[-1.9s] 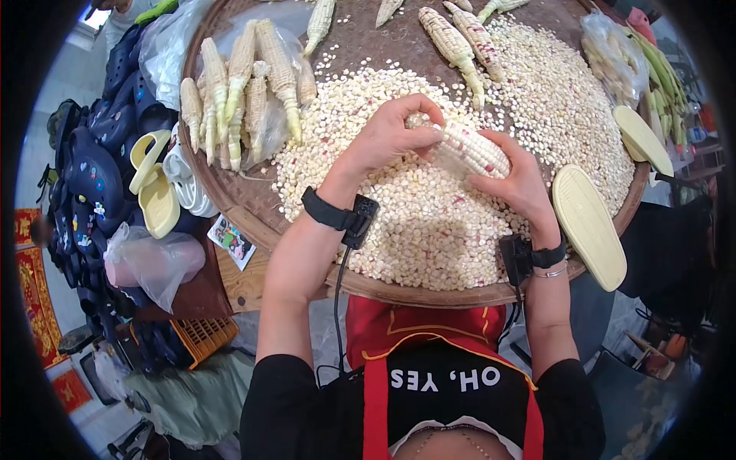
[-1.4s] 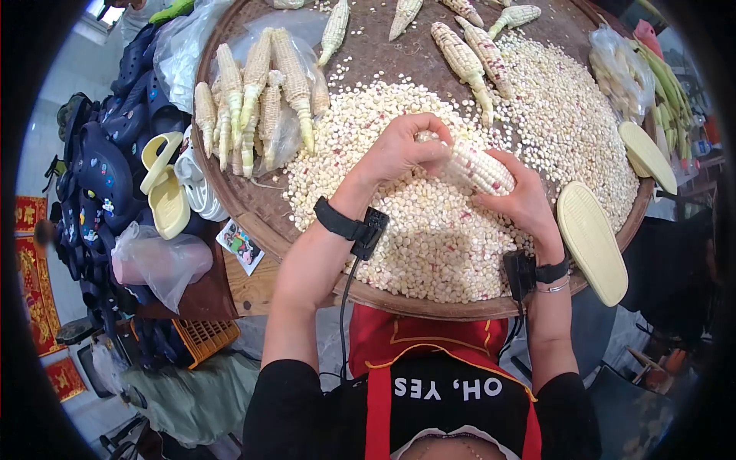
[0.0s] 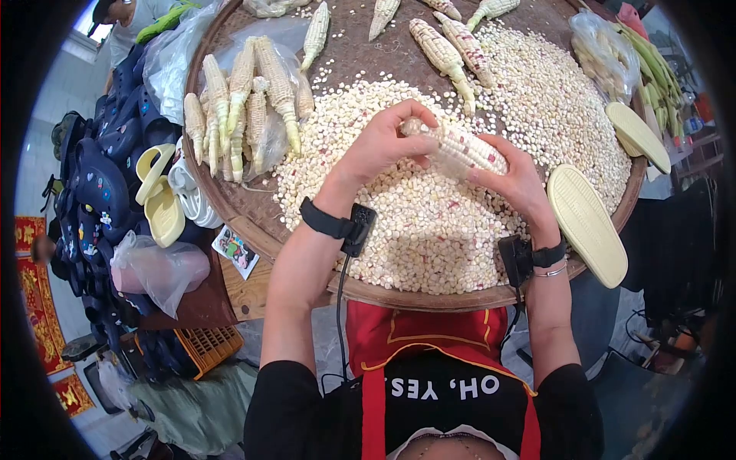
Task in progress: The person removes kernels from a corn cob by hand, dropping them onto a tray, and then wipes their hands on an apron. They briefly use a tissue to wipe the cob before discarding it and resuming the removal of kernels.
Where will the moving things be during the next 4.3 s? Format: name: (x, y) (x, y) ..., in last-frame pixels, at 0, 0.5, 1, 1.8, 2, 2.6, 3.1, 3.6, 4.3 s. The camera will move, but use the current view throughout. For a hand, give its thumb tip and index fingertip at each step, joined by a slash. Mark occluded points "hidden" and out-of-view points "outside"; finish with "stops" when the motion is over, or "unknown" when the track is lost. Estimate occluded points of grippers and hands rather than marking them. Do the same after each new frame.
left hand: (435, 141)/(434, 128) (430, 142)/(432, 132) (439, 141)/(440, 125) (430, 143)/(435, 134) (432, 143)/(438, 134) (433, 150)/(434, 140) (429, 135)/(433, 125) (440, 150)/(441, 141) (437, 146)/(441, 137)

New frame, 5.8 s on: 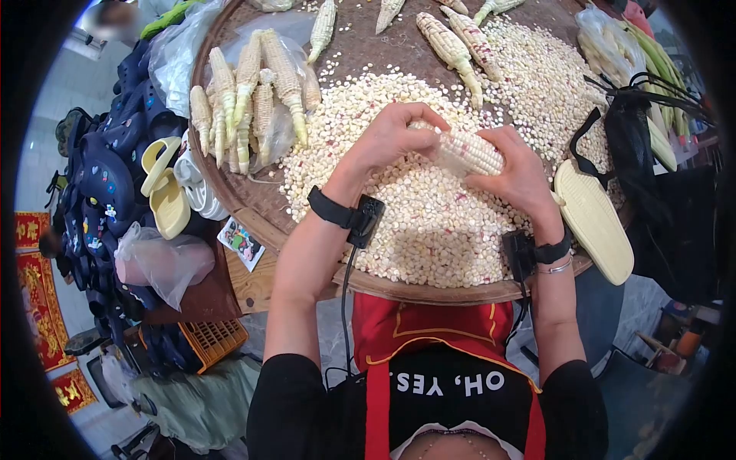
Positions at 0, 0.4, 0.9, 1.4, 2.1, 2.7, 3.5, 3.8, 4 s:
left hand: (436, 140)/(443, 131) (443, 136)/(448, 116) (442, 138)/(451, 125) (448, 142)/(455, 128) (446, 135)/(449, 127) (444, 144)/(448, 132) (449, 147)/(455, 130) (442, 145)/(454, 132) (440, 139)/(452, 123)

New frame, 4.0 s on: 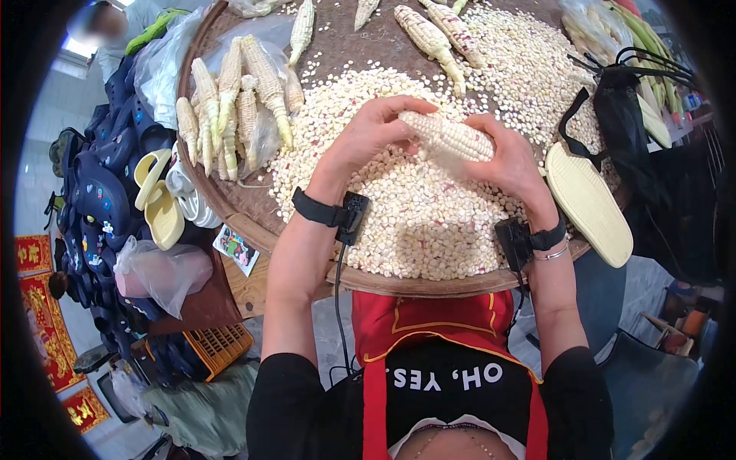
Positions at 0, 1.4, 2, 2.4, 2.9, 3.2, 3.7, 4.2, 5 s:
left hand: (421, 131)/(433, 114) (424, 139)/(438, 125) (435, 137)/(441, 124) (425, 135)/(436, 128) (432, 134)/(432, 122) (434, 136)/(434, 124) (431, 132)/(432, 126) (425, 126)/(431, 123) (433, 135)/(428, 126)
right hand: (463, 166)/(468, 128) (459, 167)/(462, 126) (455, 165)/(460, 127) (463, 171)/(460, 127) (464, 161)/(465, 124) (456, 165)/(461, 122) (463, 162)/(465, 120) (469, 164)/(468, 120) (447, 166)/(456, 121)

